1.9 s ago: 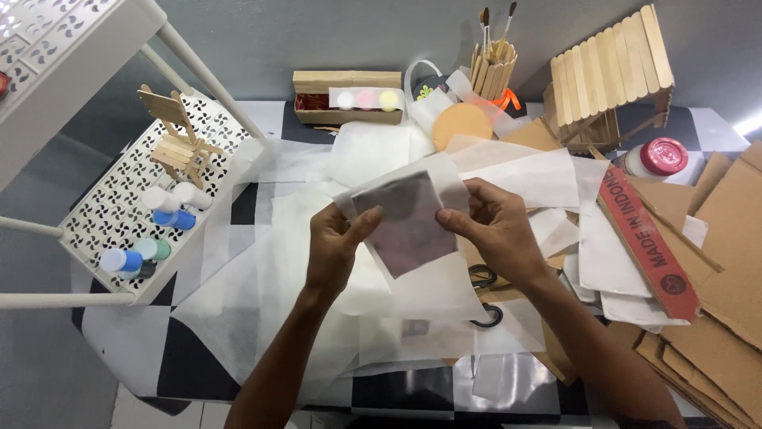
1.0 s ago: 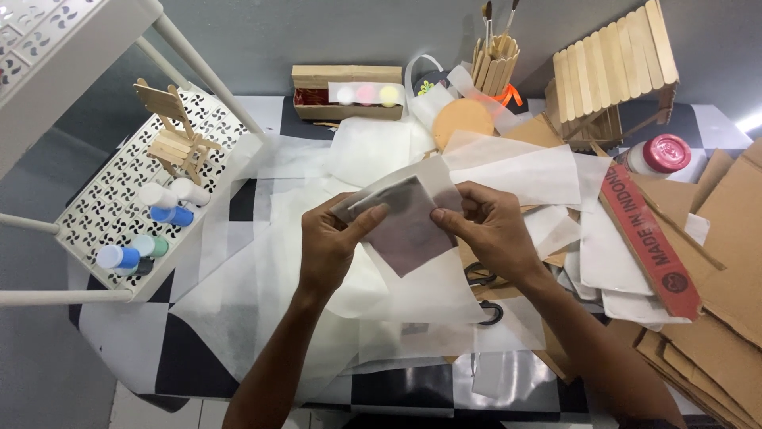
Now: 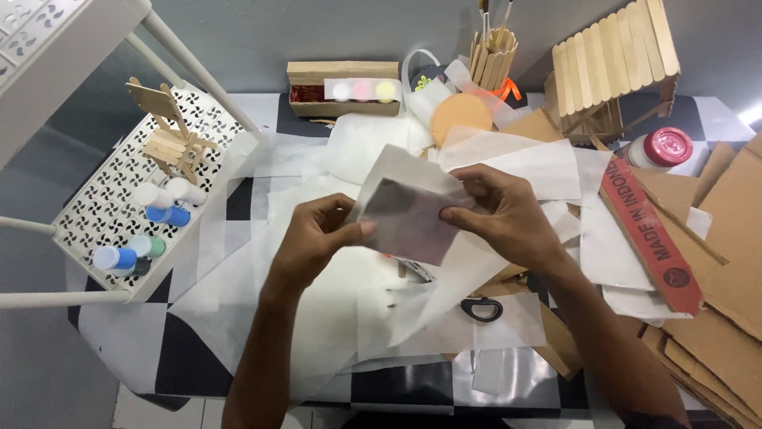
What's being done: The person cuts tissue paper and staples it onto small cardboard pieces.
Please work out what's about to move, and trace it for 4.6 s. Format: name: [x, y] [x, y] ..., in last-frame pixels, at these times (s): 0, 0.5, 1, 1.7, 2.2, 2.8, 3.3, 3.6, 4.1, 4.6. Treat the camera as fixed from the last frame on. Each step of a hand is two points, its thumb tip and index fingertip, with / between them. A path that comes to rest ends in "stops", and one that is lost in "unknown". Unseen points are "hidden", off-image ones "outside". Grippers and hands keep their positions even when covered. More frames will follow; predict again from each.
tissue-covered cardboard piece: [408, 222] [414, 245] [385, 222] [385, 221] [341, 173] [408, 205] [463, 238] [467, 229] [481, 226] [475, 248]
angular white tissue sheet: [450, 253] [455, 263] [443, 229] [448, 225] [418, 150] [395, 169] [383, 186] [415, 192] [433, 206] [431, 182]
left hand: [376, 227]/[374, 217] [395, 244]/[404, 250] [364, 221]/[373, 226] [362, 220]/[372, 216] [323, 177]/[328, 168] [399, 207]/[395, 191] [307, 167]/[312, 193] [364, 241]/[388, 203] [372, 207]/[379, 185] [336, 196]/[334, 189]
right hand: [444, 217]/[441, 180] [448, 232]/[433, 203] [482, 211]/[470, 179] [486, 205]/[476, 177] [513, 164]/[513, 140] [435, 205]/[433, 170] [472, 219]/[460, 194] [480, 208]/[474, 183] [482, 202]/[477, 185] [474, 209]/[458, 174]

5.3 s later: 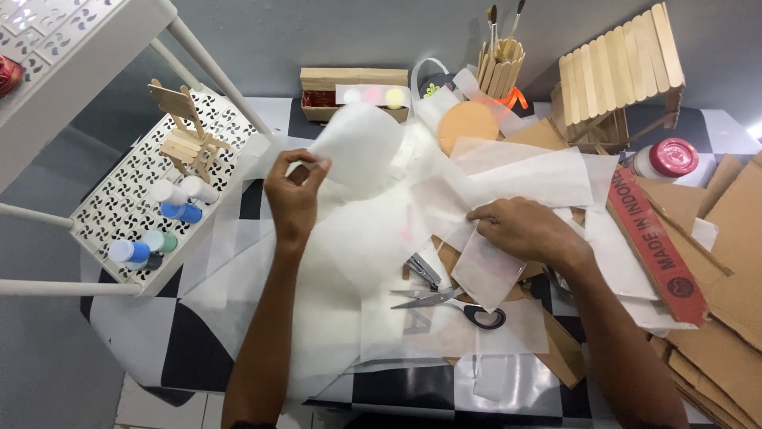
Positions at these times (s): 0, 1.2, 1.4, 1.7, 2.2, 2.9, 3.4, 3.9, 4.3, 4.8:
tissue-covered cardboard piece: [491, 265] [494, 246] [493, 245] [512, 249] [535, 283] [530, 275] [522, 268] [462, 237] [436, 237] [429, 230]
angular white tissue sheet: [443, 197] [446, 195] [447, 193] [449, 193] [459, 220] [434, 241] [426, 248] [415, 236] [407, 264] [407, 262]
curled white tissue sheet: [360, 173] [364, 192] [365, 190] [360, 183] [361, 174] stops
left hand: [327, 162]/[314, 160] [327, 204]/[320, 184] [328, 195]/[322, 184] [311, 172]/[291, 153] [416, 230]/[412, 180] [397, 208]/[406, 186] [405, 229]/[416, 211] [409, 215]/[423, 205] [426, 241]/[432, 224] [413, 227]/[416, 224]
right hand: [479, 222]/[470, 214] [492, 206]/[493, 184] [487, 207]/[490, 197] [494, 203]/[498, 211] [516, 239]/[515, 242] [513, 224]/[513, 228] [500, 221]/[504, 227] [482, 214]/[476, 176] [441, 218]/[436, 198] [456, 216]/[456, 171]

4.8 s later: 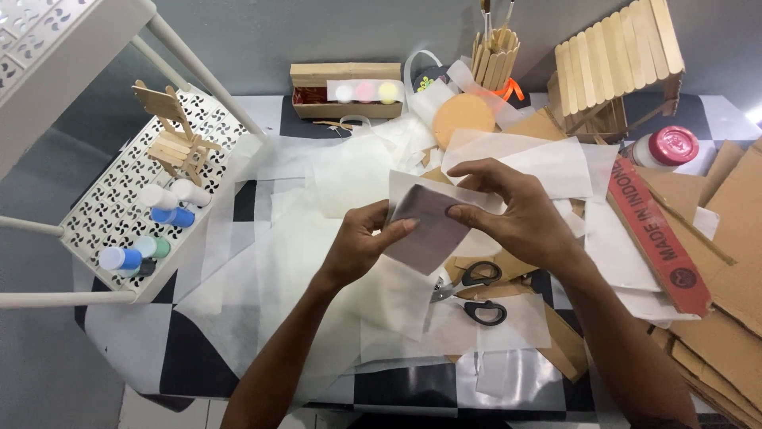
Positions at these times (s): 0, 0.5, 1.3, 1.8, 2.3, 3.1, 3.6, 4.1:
tissue-covered cardboard piece: [426, 229] [427, 233] [421, 252] [361, 202] [364, 199] [372, 195] [466, 185] [457, 187]
angular white tissue sheet: [405, 262] [406, 273] [401, 295] [409, 181] [423, 169] [430, 167] [500, 192] [495, 185]
left hand: [410, 226]/[413, 222] [420, 227]/[423, 220] [421, 239]/[426, 228] [336, 194]/[347, 182] [343, 188]/[358, 181] [350, 185]/[366, 171] [327, 200]/[311, 190] [313, 223]/[301, 205]
right hand: [453, 214]/[452, 168] [448, 210]/[453, 191] [438, 220]/[444, 213] [476, 186]/[515, 138] [418, 233]/[426, 219] [417, 218]/[429, 215] [513, 181]/[525, 157] [475, 192]/[484, 161]

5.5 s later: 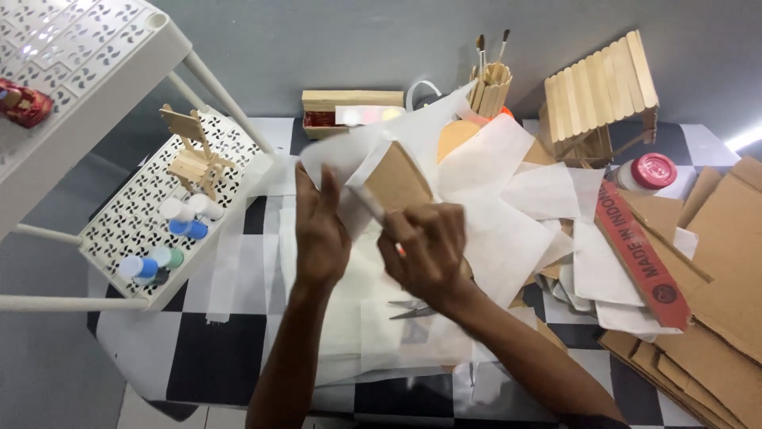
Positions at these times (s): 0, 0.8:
tissue-covered cardboard piece: [395, 185] [375, 204]
large pointed translucent tissue sheet: [375, 143] [365, 160]
left hand: [323, 171]/[331, 158] [361, 190]/[347, 179]
right hand: [390, 222]/[384, 218] [401, 205]/[402, 187]

